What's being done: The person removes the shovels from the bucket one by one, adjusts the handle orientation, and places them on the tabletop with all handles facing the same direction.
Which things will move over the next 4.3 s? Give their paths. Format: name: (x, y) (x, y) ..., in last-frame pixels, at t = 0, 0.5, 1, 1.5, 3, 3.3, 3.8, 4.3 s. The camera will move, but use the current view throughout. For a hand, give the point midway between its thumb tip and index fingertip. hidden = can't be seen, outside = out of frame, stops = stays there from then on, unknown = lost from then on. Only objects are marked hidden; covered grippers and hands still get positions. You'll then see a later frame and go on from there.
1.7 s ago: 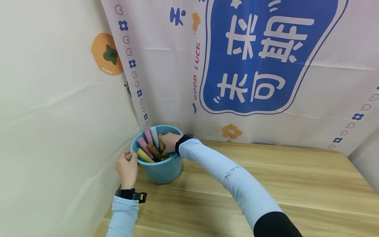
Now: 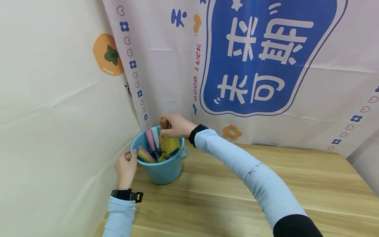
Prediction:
yellow shovel with wooden handle: (168, 137) (183, 127) (204, 146) (206, 161) (214, 166) (213, 168) stops
left hand: (128, 150) (150, 139) (194, 153) (202, 161) (202, 156) (201, 160) stops
right hand: (157, 130) (170, 120) (191, 140) (204, 164) (208, 177) stops

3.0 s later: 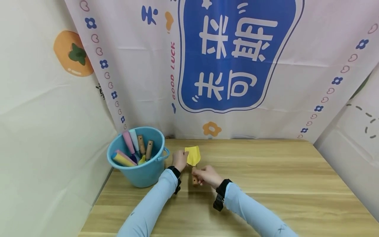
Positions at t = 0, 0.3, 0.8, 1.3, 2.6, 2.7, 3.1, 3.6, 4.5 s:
yellow shovel with wooden handle: (194, 164) (193, 166) (193, 166) (193, 167) (189, 170) stops
left hand: (183, 155) (183, 159) (184, 160) (184, 159) (101, 146) (100, 149) (104, 154) stops
right hand: (190, 176) (190, 176) (190, 176) (193, 175) (171, 138) (164, 139) (143, 136) (139, 145) (149, 155)

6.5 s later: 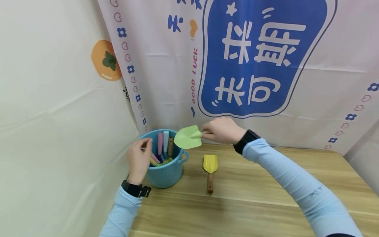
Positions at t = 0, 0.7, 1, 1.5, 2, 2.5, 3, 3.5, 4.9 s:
green shovel with wooden handle: (198, 135) (235, 157) (242, 159) (246, 164) (243, 164) (241, 170) (241, 171) (242, 171) (226, 166)
left hand: (147, 140) (204, 151) (211, 147) (223, 145) (226, 152) (221, 162) (223, 162) (222, 162) (144, 133)
right hand: (198, 137) (229, 160) (240, 165) (244, 181) (236, 179) (234, 185) (232, 185) (234, 184) (190, 147)

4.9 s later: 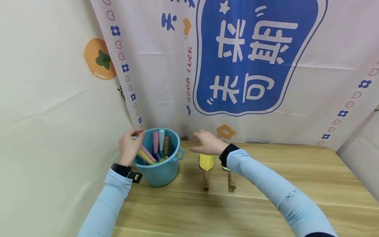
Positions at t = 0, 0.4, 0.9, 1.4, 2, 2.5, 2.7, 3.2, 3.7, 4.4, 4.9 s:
light blue shovel: (162, 144) (162, 144) (162, 144) (162, 147) (162, 152) (167, 135) (171, 133) (189, 130) (205, 126) (236, 147) (244, 154)
left hand: (139, 131) (124, 146) (123, 149) (122, 149) (123, 149) (123, 149) (123, 148) (129, 143) (163, 129) (208, 143) (219, 148)
right hand: (185, 145) (160, 140) (149, 144) (160, 148) (156, 147) (169, 132) (174, 131) (189, 130) (206, 129) (236, 152) (241, 159)

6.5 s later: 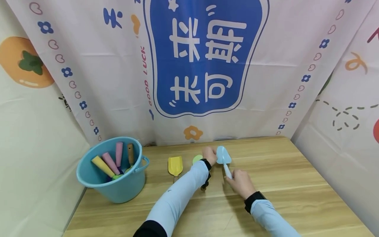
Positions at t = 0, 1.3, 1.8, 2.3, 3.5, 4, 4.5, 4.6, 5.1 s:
light blue shovel: (225, 163) (221, 167) (211, 180) stops
yellow shovel with wooden handle: (131, 155) (131, 155) (131, 155) (131, 155) (131, 155) (125, 163) (125, 163) (125, 161) (127, 152)
left hand: (210, 155) (210, 159) (196, 142) (157, 137) (72, 166) stops
right hand: (223, 179) (221, 180) (219, 164) (190, 150) (111, 155) (122, 161) (122, 160) (122, 158) (128, 147)

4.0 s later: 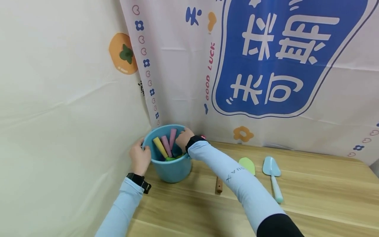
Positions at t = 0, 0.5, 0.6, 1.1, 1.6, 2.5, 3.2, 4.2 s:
yellow shovel with wooden handle: (181, 149) (181, 148) (182, 146) (188, 139) (199, 132) (237, 144) (255, 154) (298, 171)
left hand: (142, 142) (141, 143) (142, 143) (142, 142) (149, 132) (206, 142) (226, 146) (273, 153)
right hand: (177, 146) (177, 146) (178, 143) (187, 135) (200, 130) (236, 146) (258, 158) (301, 191)

